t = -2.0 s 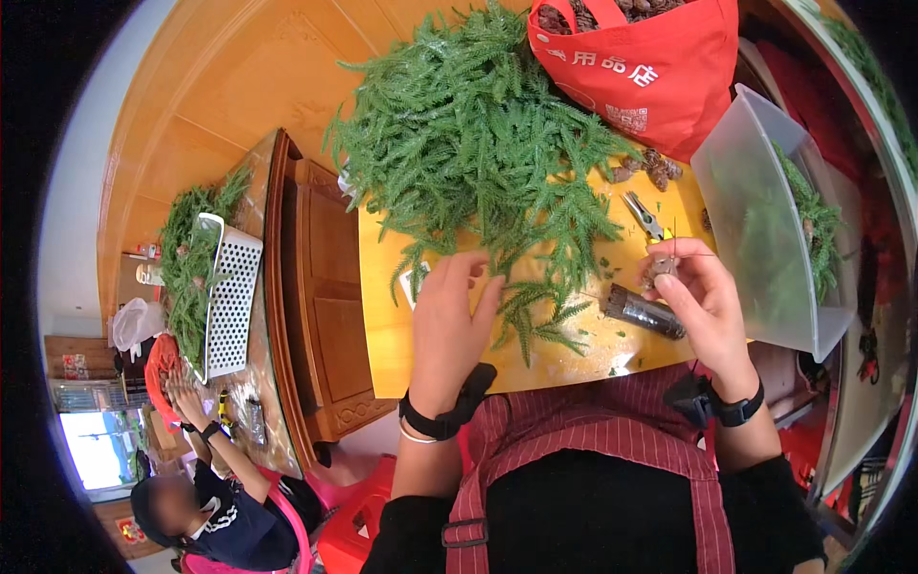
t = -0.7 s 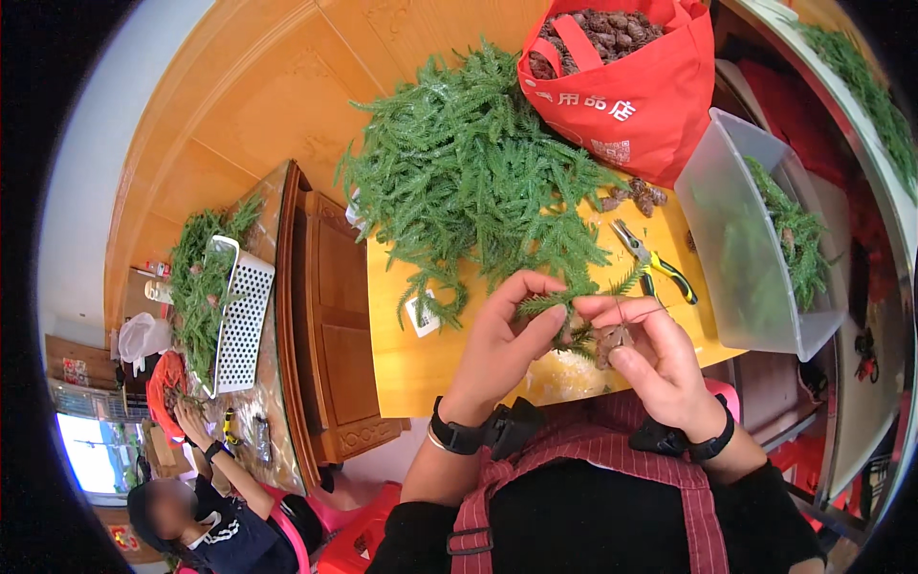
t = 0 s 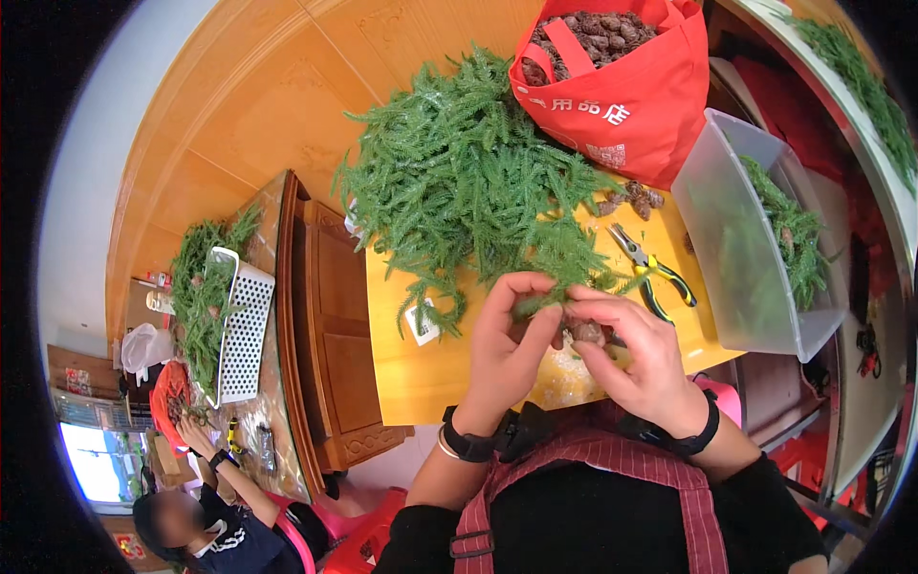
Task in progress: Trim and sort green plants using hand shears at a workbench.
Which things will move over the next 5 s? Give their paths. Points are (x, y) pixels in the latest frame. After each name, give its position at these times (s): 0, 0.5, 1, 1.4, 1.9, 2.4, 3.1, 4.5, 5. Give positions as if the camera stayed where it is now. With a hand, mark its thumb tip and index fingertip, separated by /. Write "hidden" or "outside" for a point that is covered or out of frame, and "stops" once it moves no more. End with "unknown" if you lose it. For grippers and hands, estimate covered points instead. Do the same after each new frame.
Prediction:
green fir sprig: (562, 301) (560, 298) (560, 292) (562, 299) (563, 302) (567, 310) (580, 330) (579, 354) (581, 357)
left hand: (554, 313)/(548, 286) (540, 297)/(533, 280) (533, 295)/(526, 283) (552, 308)/(544, 295) (562, 308)/(551, 290) (575, 331)/(545, 304) (579, 348)/(563, 333) (580, 371)/(578, 359) (584, 371)/(574, 356)
right hand: (589, 342)/(580, 307) (600, 337)/(575, 292) (601, 329)/(579, 292) (584, 324)/(591, 298) (585, 326)/(592, 299) (578, 335)/(595, 306) (601, 344)/(611, 303) (590, 353)/(601, 333) (605, 349)/(608, 335)

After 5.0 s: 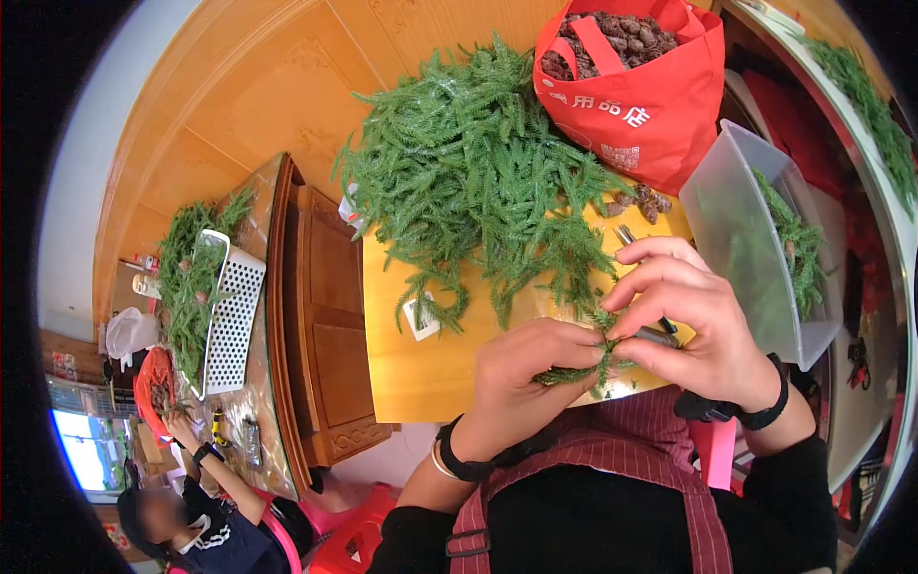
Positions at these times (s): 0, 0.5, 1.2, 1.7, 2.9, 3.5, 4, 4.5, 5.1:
yellow and black pliers: (635, 248) (635, 248) (651, 273) (674, 384) (655, 378) (661, 348) (659, 340) stops
green fir sprig: (597, 359) (605, 358) (581, 371) (545, 400) (542, 409) (567, 363) (563, 331) (562, 349) (554, 364)
small wired pine cone: hidden hidden (564, 371) (546, 377) hidden hidden hidden hidden hidden
left hand: (599, 373)/(592, 358) (603, 370)/(594, 354) (566, 380)/(545, 338) (544, 388)/(545, 353) (542, 399)/(552, 364) (571, 369)/(563, 343) (577, 342)/(563, 301) (566, 341)/(561, 322) (557, 348)/(557, 339)
right hand: (624, 352)/(630, 338) (633, 359)/(635, 337) (670, 307)/(676, 296) (692, 433)/(709, 414) (670, 419)/(696, 390) (672, 393)/(702, 371) (668, 379)/(695, 365) (676, 406)/(699, 372) (678, 403)/(700, 367)

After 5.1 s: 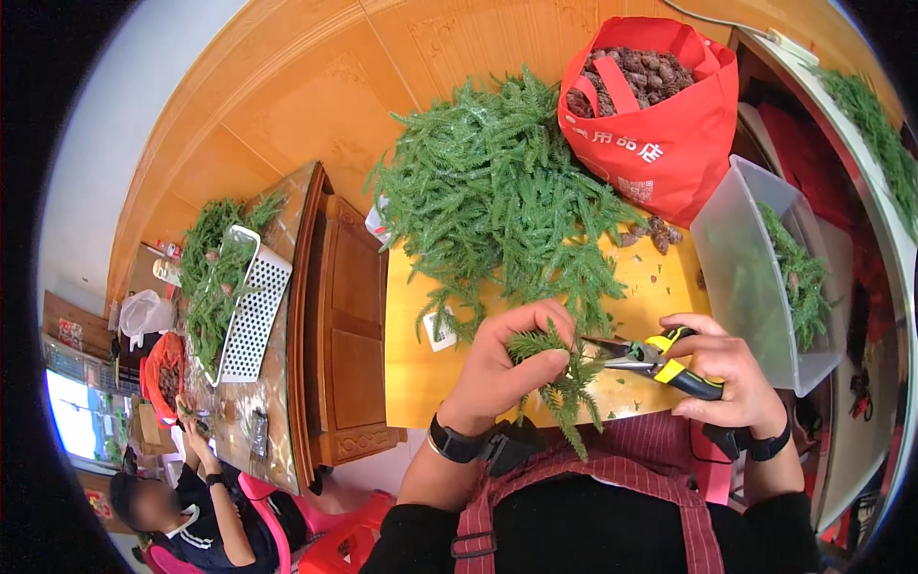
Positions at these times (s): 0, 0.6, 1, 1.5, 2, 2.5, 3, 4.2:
green fir sprig: (561, 375) (565, 389) (563, 367) (557, 385) (556, 387) (555, 388) (556, 343) (546, 349)
left hand: (564, 360)/(565, 352) (570, 379)/(572, 362) (573, 363)/(570, 347) (567, 377)/(569, 358) (562, 381)/(566, 366) (561, 383)/(564, 368) (557, 344)/(556, 329) (548, 334)/(548, 325)
right hand: (674, 420)/(698, 388) (665, 418)/(689, 383) (664, 411)/(690, 375) (664, 412)/(688, 377) (669, 416)/(691, 376) (667, 412)/(694, 376) (668, 393)/(695, 374) (657, 400)/(682, 386)

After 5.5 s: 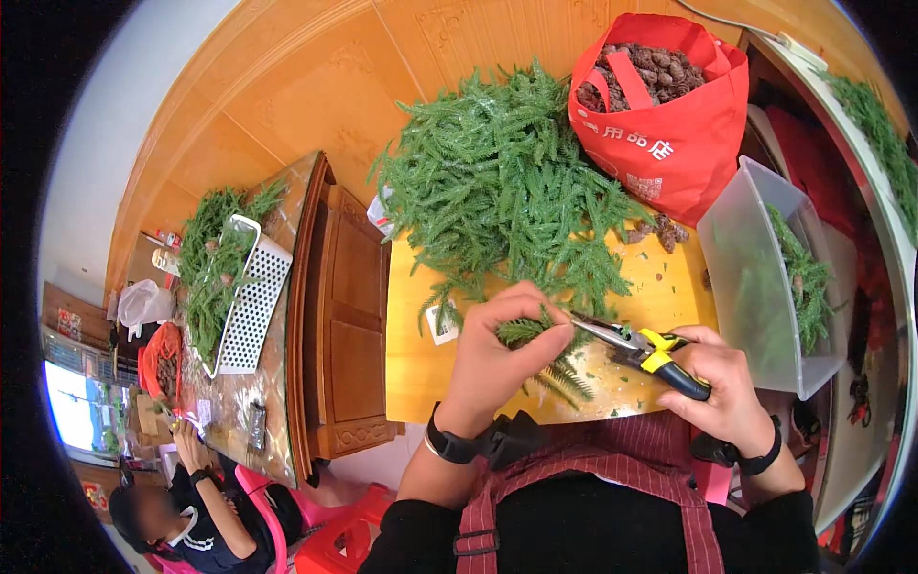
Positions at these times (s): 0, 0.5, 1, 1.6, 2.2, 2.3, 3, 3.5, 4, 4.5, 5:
yellow and black pliers: (650, 352) (652, 350) (650, 353) (647, 351) (649, 355) (649, 355) (651, 360) (655, 355) (661, 361) (669, 388) (654, 411)
green fir sprig: (545, 349) (543, 341) (545, 354) (546, 348) (551, 360) (552, 362) (555, 376) (559, 354) stops
left hand: (565, 332)/(560, 327) (566, 330)/(566, 323) (565, 337)/(564, 332) (557, 329)/(561, 319) (567, 346)/(568, 339) (569, 348)/(566, 343) (572, 357)/(567, 353) (567, 341)/(565, 323) (581, 355)/(572, 331) (587, 382)/(584, 346) (577, 380)/(568, 355)
right hand: (657, 405)/(671, 379) (656, 401)/(682, 382) (656, 401)/(671, 374) (655, 401)/(680, 384) (655, 401)/(679, 378) (654, 402)/(678, 379) (653, 404)/(676, 380) (658, 403)/(677, 380) (664, 406)/(688, 386) (694, 426)/(691, 417) (713, 398)/(711, 435)

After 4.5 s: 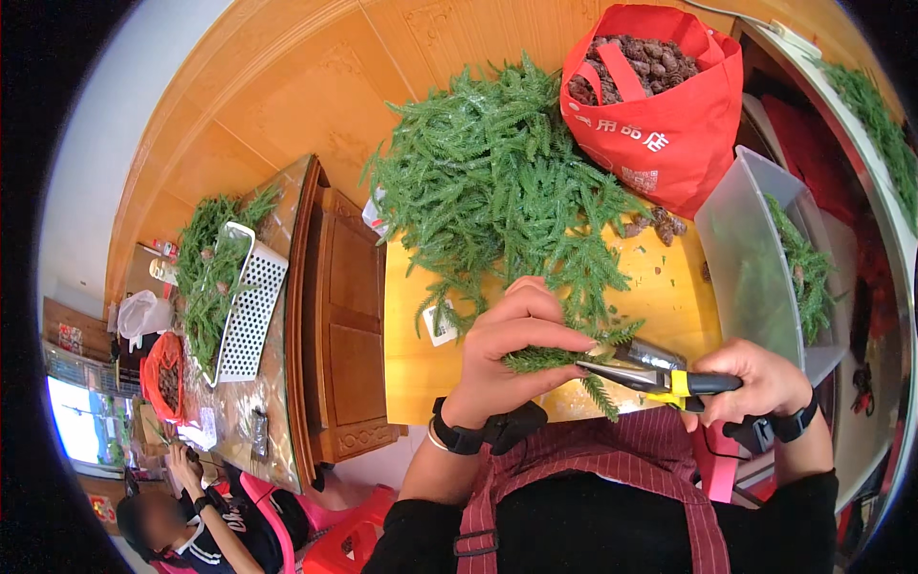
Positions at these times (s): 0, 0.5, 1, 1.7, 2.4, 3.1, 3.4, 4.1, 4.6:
yellow and black pliers: (670, 385) (655, 409) (650, 412) (656, 358) (656, 360) (651, 362) (653, 361) (658, 354) (659, 353)
green fir sprig: (568, 359) (561, 356) (552, 359) (559, 355) (557, 356) (558, 355) (559, 356) (558, 356) (568, 334)
left hand: (586, 382)/(581, 345) (575, 379)/(566, 355) (564, 378)/(555, 354) (576, 360)/(561, 341) (569, 361)/(559, 340) (569, 358)/(555, 340) (574, 359)/(564, 342) (590, 370)/(567, 336) (589, 335)/(576, 309)
right hand: (697, 422)/(693, 413) (715, 394)/(714, 431) (689, 469)/(649, 464) (654, 423)/(681, 372) (663, 404)/(688, 377) (651, 429)/(668, 383) (656, 418)/(676, 373) (655, 400)/(675, 360) (664, 413)/(671, 381)

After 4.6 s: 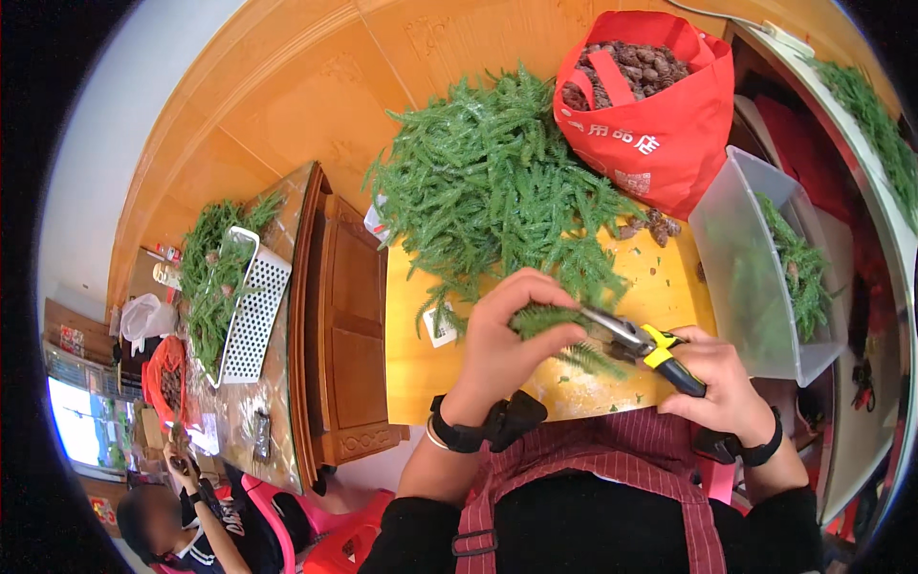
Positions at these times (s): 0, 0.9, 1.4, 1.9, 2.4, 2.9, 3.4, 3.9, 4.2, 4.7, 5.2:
yellow and black pliers: (653, 349) (647, 265) (670, 284) (656, 276) stops
green fir sprig: (562, 330) (807, 241) hidden hidden hidden hidden hidden hidden hidden hidden hidden
green fir sprig: (450, 301) (450, 301) (450, 301) (450, 301) (460, 312) (468, 297) (572, 318) (574, 313) (575, 319) (586, 310) (608, 324)
left hand: (583, 331)/(570, 306) (812, 221)/(782, 195) (448, 269)/(460, 249) (465, 313)/(469, 302) (414, 317)/(419, 305) (405, 313)/(404, 300) (554, 322)/(547, 269) (581, 307)/(567, 272) (569, 305)/(568, 281) (584, 319)/(558, 284) (602, 357)/(593, 268)
right hand: (659, 408)/(666, 377) (653, 332)/(662, 312) (674, 313)/(678, 301) (558, 286)/(553, 278) (496, 312)/(483, 305) (492, 305)/(490, 297) (590, 305)/(582, 307) (600, 305)/(597, 293) (600, 311)/(600, 291) (610, 310)/(616, 295) (612, 309)/(619, 297)

